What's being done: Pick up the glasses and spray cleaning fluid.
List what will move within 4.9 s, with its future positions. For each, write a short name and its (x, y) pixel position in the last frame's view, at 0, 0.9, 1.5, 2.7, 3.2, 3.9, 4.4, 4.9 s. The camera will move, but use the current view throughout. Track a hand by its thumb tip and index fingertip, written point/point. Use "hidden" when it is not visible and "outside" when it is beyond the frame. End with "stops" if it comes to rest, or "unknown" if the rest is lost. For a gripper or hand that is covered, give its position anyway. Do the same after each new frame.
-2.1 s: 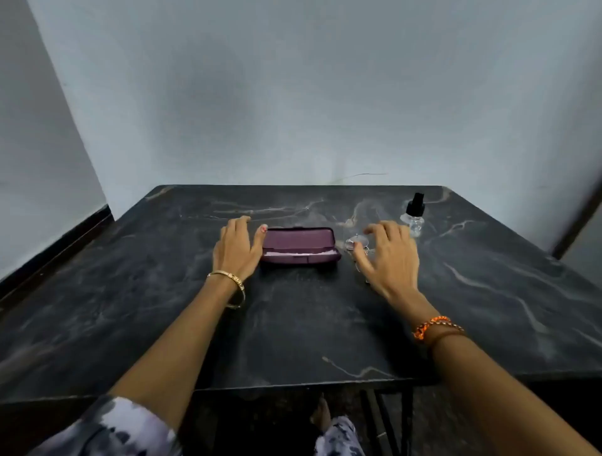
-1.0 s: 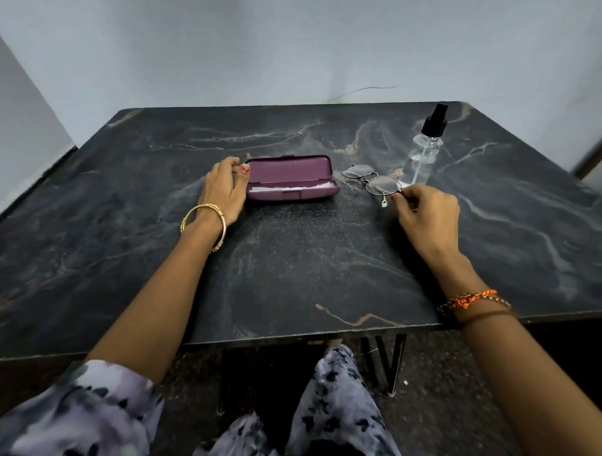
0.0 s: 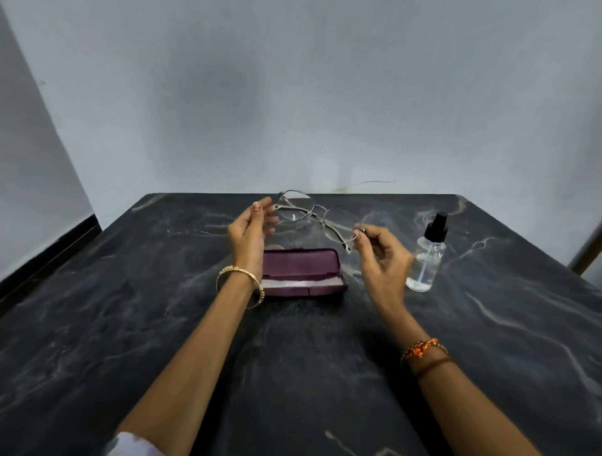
wire-frame glasses: (318, 216) (326, 224) (334, 221) (373, 230) (387, 201) (378, 208) (384, 214) (387, 215)
clear spray bottle with black nozzle: (428, 256) (428, 256) (428, 256) (428, 256) (427, 247) (395, 242) (397, 244) (401, 245)
left hand: (259, 204)/(272, 201) (279, 209)/(287, 208) (287, 204)/(288, 204) (329, 222)/(333, 221) (348, 200)/(354, 199) (343, 200)/(348, 201) (352, 203)/(357, 206) (353, 206)/(357, 208)
right hand: (358, 232)/(356, 221) (367, 224)/(368, 217) (384, 222)/(383, 212) (416, 223)/(454, 198) (402, 241)/(438, 204) (386, 246)/(394, 200) (387, 247)/(393, 203) (390, 246)/(400, 204)

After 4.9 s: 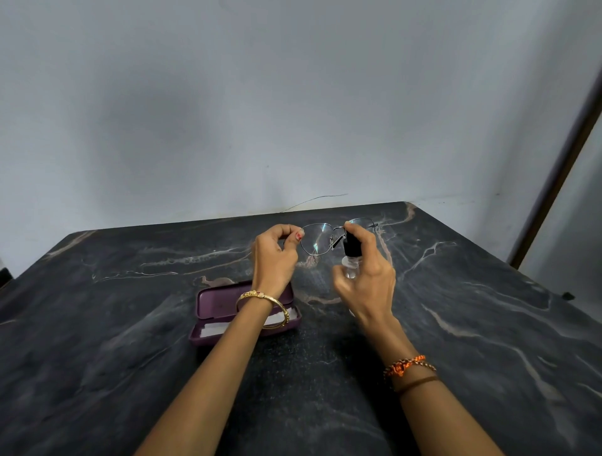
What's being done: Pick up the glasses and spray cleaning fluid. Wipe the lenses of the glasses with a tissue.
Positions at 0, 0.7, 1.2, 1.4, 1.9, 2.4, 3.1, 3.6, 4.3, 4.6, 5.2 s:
wire-frame glasses: (334, 236) (335, 236) (331, 230) (331, 230) (298, 229) (254, 242) (215, 243) (231, 253) (228, 252) (234, 255) (251, 254)
clear spray bottle with black nozzle: (352, 266) (353, 264) (381, 262) (381, 261) (359, 274) (362, 279) stops
white tissue: (268, 320) (268, 320) (268, 320) (268, 320) (268, 320) (268, 320) (268, 320) (244, 322) (282, 264) (290, 256) (296, 256)
left hand: (299, 229)/(302, 231) (301, 229)/(305, 230) (291, 225)/(297, 228) (291, 225)/(296, 227) (252, 227)/(259, 227) (203, 247)/(207, 244) (160, 254)/(168, 251) (179, 259)/(185, 256) (177, 262)/(182, 260) (184, 266)/(190, 262) (202, 271)/(208, 266)
right hand: (341, 269)/(345, 224) (342, 266)/(349, 216) (369, 264)/(382, 221) (367, 261)/(389, 215) (339, 268)/(374, 228) (345, 257)/(387, 231) (278, 313)/(292, 284) (282, 309)/(289, 309) (296, 249)/(284, 253) (309, 238)/(290, 241) (296, 253)/(290, 238)

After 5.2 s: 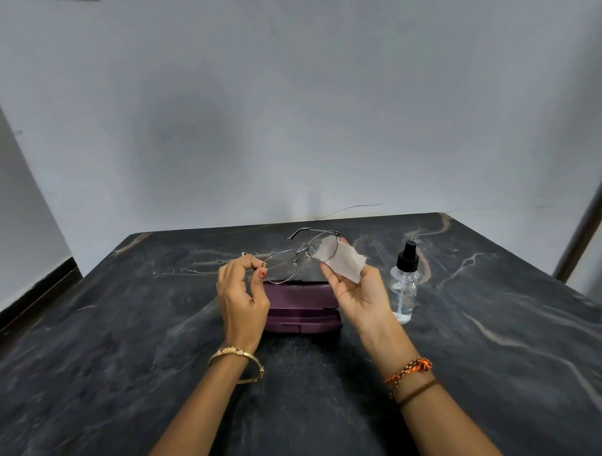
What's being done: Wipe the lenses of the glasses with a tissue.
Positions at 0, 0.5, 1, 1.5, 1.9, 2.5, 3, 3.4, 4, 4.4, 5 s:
wire-frame glasses: (302, 255) (311, 258) (314, 261) (313, 262) (326, 264) (306, 257) (301, 261) (312, 266) (307, 261) stops
white tissue: (341, 259) (337, 247) (339, 243) (339, 250) (356, 249) (334, 250) (326, 255) (340, 253) (336, 250) (338, 253) (336, 261)
left hand: (259, 268)/(265, 264) (270, 271)/(275, 267) (271, 268)/(278, 264) (273, 269)/(280, 265) (286, 269)/(292, 268) (259, 257)/(267, 252) (257, 256)/(265, 250) (265, 262)/(272, 259) (260, 265)/(267, 258) stops
right hand: (341, 256)/(337, 242) (336, 250)/(335, 246) (342, 245)/(342, 235) (333, 253)/(337, 241) (363, 239)/(354, 240) (336, 246)/(330, 243) (318, 258)/(322, 246) (335, 244)/(333, 250) (330, 247)/(331, 242) (331, 251)/(342, 238) (326, 258)/(333, 250)

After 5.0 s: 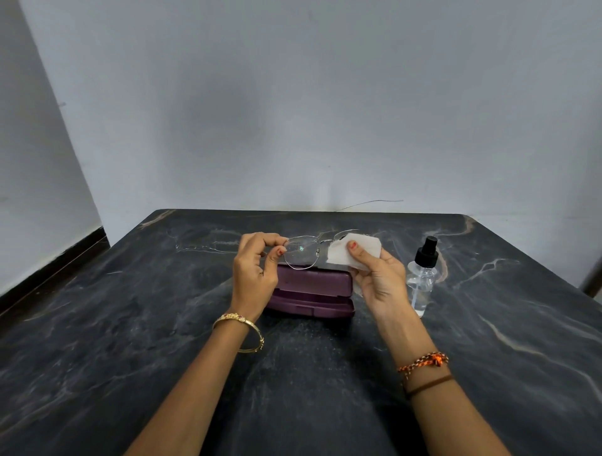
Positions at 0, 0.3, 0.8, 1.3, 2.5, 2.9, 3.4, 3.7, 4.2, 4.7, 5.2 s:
wire-frame glasses: (323, 247) (321, 246) (321, 247) (323, 249) (308, 216) (312, 216) (320, 219) (331, 221) (345, 231) (355, 242) (356, 249)
white tissue: (353, 251) (350, 249) (357, 247) (351, 250) (368, 242) (341, 248) (328, 251) (324, 249) (332, 249) stops
left hand: (278, 245)/(285, 239) (278, 244)/(283, 241) (274, 241)/(282, 234) (279, 245)/(288, 240) (265, 236)/(271, 228) (273, 237)/(279, 231) (281, 238)/(284, 231) (288, 244)/(292, 236) (303, 250)/(309, 243) (301, 247)/(304, 239) (305, 250)/(312, 242)
right hand: (345, 246)/(352, 238) (344, 247)/(350, 235) (353, 238)/(350, 235) (345, 244)/(348, 236) (374, 232)/(371, 229) (355, 238)/(341, 237) (346, 244)/(328, 237) (332, 245)/(316, 237) (323, 246)/(317, 239) stops

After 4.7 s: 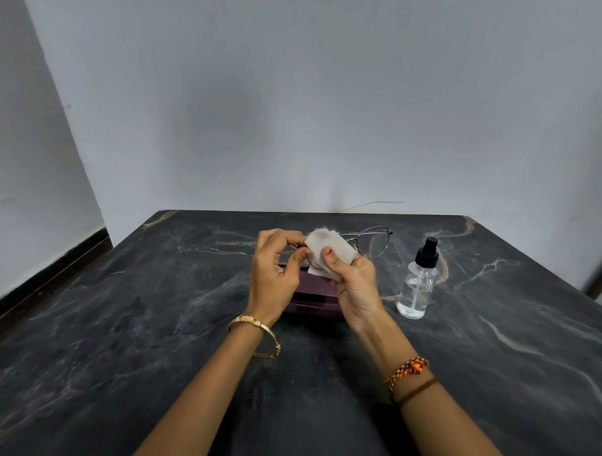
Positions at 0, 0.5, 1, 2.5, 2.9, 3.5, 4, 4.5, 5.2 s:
white tissue: (329, 252) (331, 252) (335, 255) (335, 255) (343, 256) (332, 253) (340, 251) (332, 260) (330, 259)
left hand: (302, 247)/(306, 239) (307, 251)/(313, 243) (308, 248)/(314, 237) (310, 255)/(316, 246) (315, 254)/(322, 243) (307, 251)/(312, 245) (319, 257)/(322, 244) (311, 255)/(314, 243) (302, 254)/(309, 240)
right hand: (322, 250)/(319, 236) (327, 248)/(321, 239) (331, 251)/(327, 241) (329, 257)/(322, 242) (338, 251)/(339, 243) (322, 258)/(320, 244) (334, 247)/(333, 240) (320, 259)/(321, 245) (320, 259)/(318, 248)

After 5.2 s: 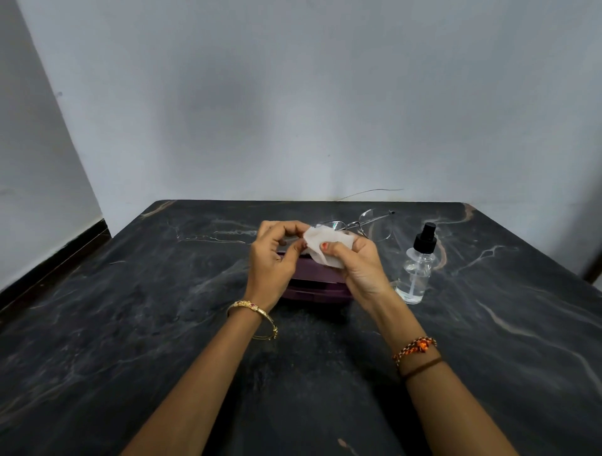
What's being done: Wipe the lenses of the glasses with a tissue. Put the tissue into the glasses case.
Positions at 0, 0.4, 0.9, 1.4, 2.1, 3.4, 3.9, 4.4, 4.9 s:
wire-frame glasses: (355, 228) (351, 221) (324, 211) (324, 212) (326, 220) (332, 231) (321, 227) (314, 228) (305, 234)
white tissue: (328, 244) (334, 245) (351, 235) (371, 245) (362, 266) (363, 276) stops
left hand: (301, 240)/(307, 226) (305, 240)/(311, 225) (283, 221)/(289, 214) (282, 223)/(287, 215) (283, 226)/(288, 219) (287, 226)/(295, 219) (277, 218)/(281, 206) (273, 220)/(278, 208) (265, 223)/(269, 211)
right hand: (318, 246)/(317, 235) (326, 245)/(318, 239) (347, 232)/(347, 226) (371, 247)/(373, 226) (369, 270)/(366, 269) (379, 218)/(370, 214) (366, 224)/(359, 217) (360, 224)/(356, 217) (349, 234)/(346, 228)

